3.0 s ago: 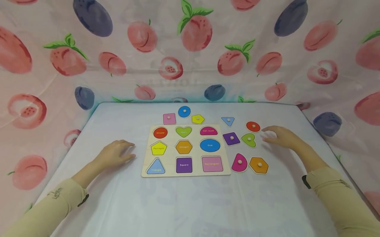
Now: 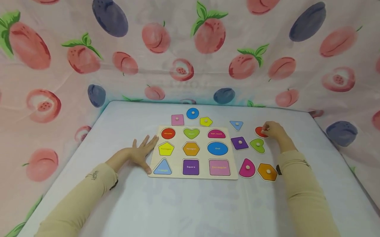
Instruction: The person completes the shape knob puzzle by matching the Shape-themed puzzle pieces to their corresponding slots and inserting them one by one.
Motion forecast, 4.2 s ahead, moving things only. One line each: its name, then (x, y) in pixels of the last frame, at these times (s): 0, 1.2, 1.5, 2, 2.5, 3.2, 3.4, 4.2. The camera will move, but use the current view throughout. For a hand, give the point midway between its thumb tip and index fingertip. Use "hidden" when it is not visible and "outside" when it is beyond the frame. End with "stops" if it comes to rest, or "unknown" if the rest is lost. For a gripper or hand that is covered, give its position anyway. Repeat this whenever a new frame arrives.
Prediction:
red circle puzzle piece: (262, 132) (252, 127) (242, 126) (225, 124) (206, 126) (185, 127) (181, 127) (169, 132)
right hand: (264, 131) (253, 127) (244, 126) (227, 124) (207, 126) (186, 126) (181, 127) (171, 131)

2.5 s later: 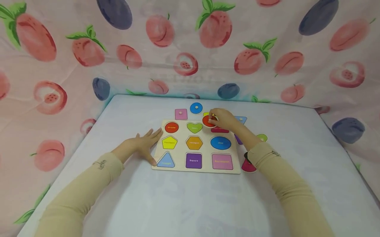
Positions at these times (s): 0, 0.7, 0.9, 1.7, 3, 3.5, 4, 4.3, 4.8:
red circle puzzle piece: (210, 121) (188, 121) (184, 122) (173, 126) stops
right hand: (210, 121) (189, 121) (184, 121) (174, 126) (172, 126) (173, 125) (176, 125) (179, 123) (189, 121)

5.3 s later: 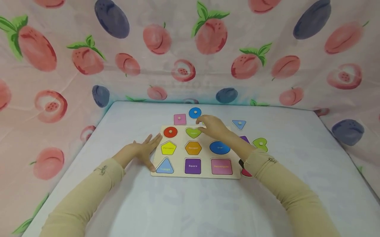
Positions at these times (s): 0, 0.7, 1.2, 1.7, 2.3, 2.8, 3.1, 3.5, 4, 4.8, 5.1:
right hand: (199, 127) (217, 125) (232, 127) (249, 134) (260, 141) (260, 145) (261, 147) (261, 147) (261, 146) (262, 146) (261, 141)

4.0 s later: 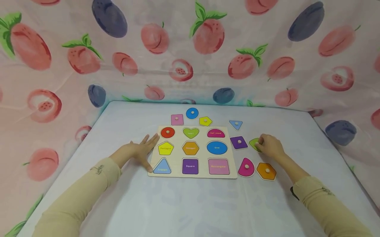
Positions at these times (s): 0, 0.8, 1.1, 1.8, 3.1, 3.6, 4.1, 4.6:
green heart puzzle piece: (256, 144) (257, 144) (256, 138) (251, 135) (227, 128) (214, 127) (205, 129) (198, 130)
right hand: (258, 144) (259, 144) (258, 140) (254, 134) (231, 129) (217, 127) (208, 129) (200, 130)

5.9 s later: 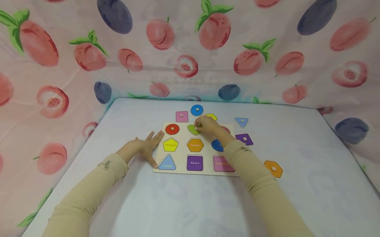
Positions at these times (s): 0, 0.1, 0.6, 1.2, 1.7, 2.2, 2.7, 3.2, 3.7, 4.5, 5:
right hand: (196, 128) (196, 129) (196, 128) (196, 129) (196, 128) (197, 130) (200, 131) (209, 129) (219, 135) (238, 152) (246, 163)

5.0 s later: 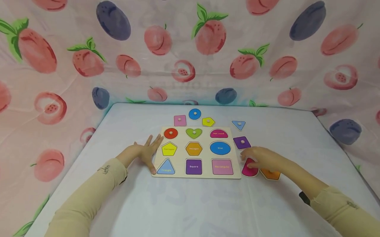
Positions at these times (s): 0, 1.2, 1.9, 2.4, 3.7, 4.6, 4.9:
magenta semicircle puzzle piece: (250, 168) (250, 169) (250, 164) (246, 158) (237, 148) (226, 143) (224, 140)
right hand: (244, 165) (249, 170) (250, 165) (248, 160) (236, 150) (226, 141) (224, 139)

